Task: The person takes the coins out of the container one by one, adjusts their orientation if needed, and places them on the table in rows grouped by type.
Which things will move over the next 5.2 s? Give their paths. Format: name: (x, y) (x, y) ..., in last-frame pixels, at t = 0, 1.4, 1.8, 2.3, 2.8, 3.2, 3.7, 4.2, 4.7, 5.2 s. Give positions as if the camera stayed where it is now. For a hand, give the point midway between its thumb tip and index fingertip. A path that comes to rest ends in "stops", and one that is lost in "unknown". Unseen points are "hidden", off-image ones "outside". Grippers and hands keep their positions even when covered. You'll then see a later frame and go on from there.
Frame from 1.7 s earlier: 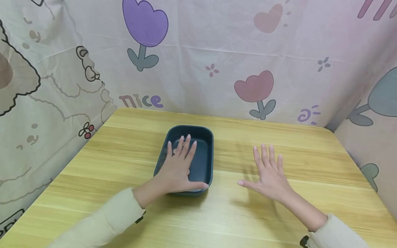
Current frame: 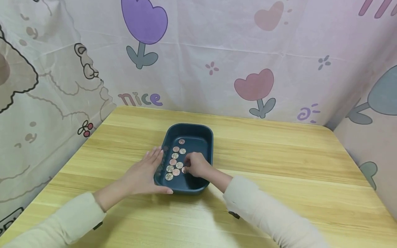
copper coin: (185, 170) (182, 169) (187, 163) (213, 153) (222, 159) stops
right hand: (179, 169) (180, 168) (185, 163) (212, 154) (222, 160) (222, 162) (222, 159) (204, 147) (178, 153) (174, 164)

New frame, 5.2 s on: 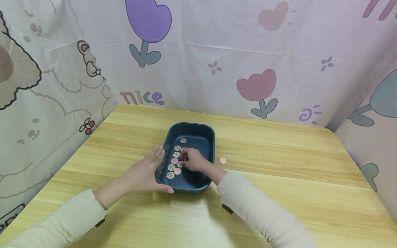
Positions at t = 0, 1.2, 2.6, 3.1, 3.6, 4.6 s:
gold coin: (181, 164) (183, 164) (218, 160) (223, 173) (221, 176) (222, 176)
right hand: (176, 163) (178, 166) (217, 161) (223, 174) (222, 177) (201, 156)

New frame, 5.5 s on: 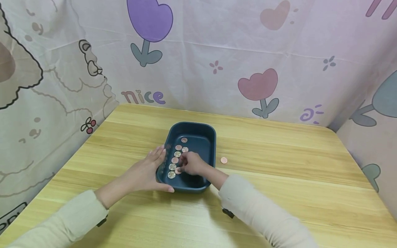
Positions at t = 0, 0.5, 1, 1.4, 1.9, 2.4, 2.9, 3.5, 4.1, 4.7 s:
copper coin: (178, 171) (179, 171) (182, 171) (183, 165) (198, 156) (222, 154) (238, 160) stops
right hand: (174, 170) (174, 172) (179, 170) (181, 164) (196, 156) (221, 155) (238, 161) (238, 164) (233, 153) (200, 150)

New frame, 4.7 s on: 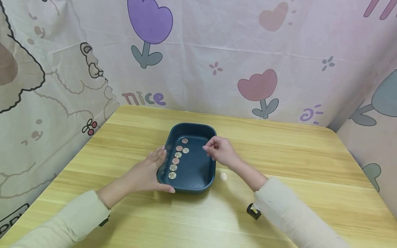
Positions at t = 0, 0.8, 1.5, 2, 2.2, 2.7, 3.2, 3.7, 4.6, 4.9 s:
gold coin: (172, 175) (172, 176) (175, 176) (180, 167) (185, 161) (205, 157) (226, 164) (237, 178) stops
right hand: (200, 150) (167, 176) (170, 177) (177, 167) (182, 161) (204, 158) (226, 165) (237, 179) (238, 175) (228, 162)

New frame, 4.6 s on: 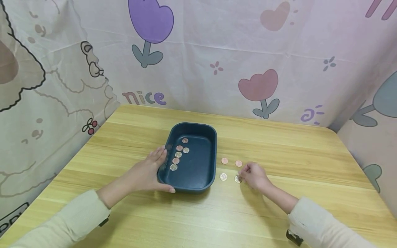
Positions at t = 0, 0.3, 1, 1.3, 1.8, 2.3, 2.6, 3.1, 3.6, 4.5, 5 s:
gold coin: (174, 167) (174, 167) (174, 167) (174, 167) (173, 167) (174, 170) (176, 170) (178, 169) (189, 159) (232, 165) (247, 175)
right hand: (238, 176) (229, 162) (187, 153) (174, 157) (167, 167) (169, 170) (171, 171) (175, 167) (187, 159) (232, 166) (247, 176)

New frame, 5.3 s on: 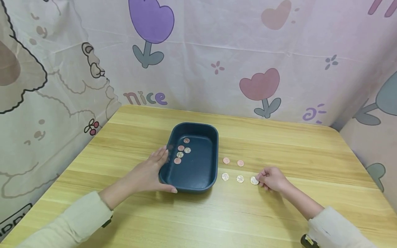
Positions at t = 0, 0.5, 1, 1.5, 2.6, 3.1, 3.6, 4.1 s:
right hand: (255, 182) (255, 179) (239, 158) (213, 151) (171, 160) (171, 161) (176, 166) (183, 162)

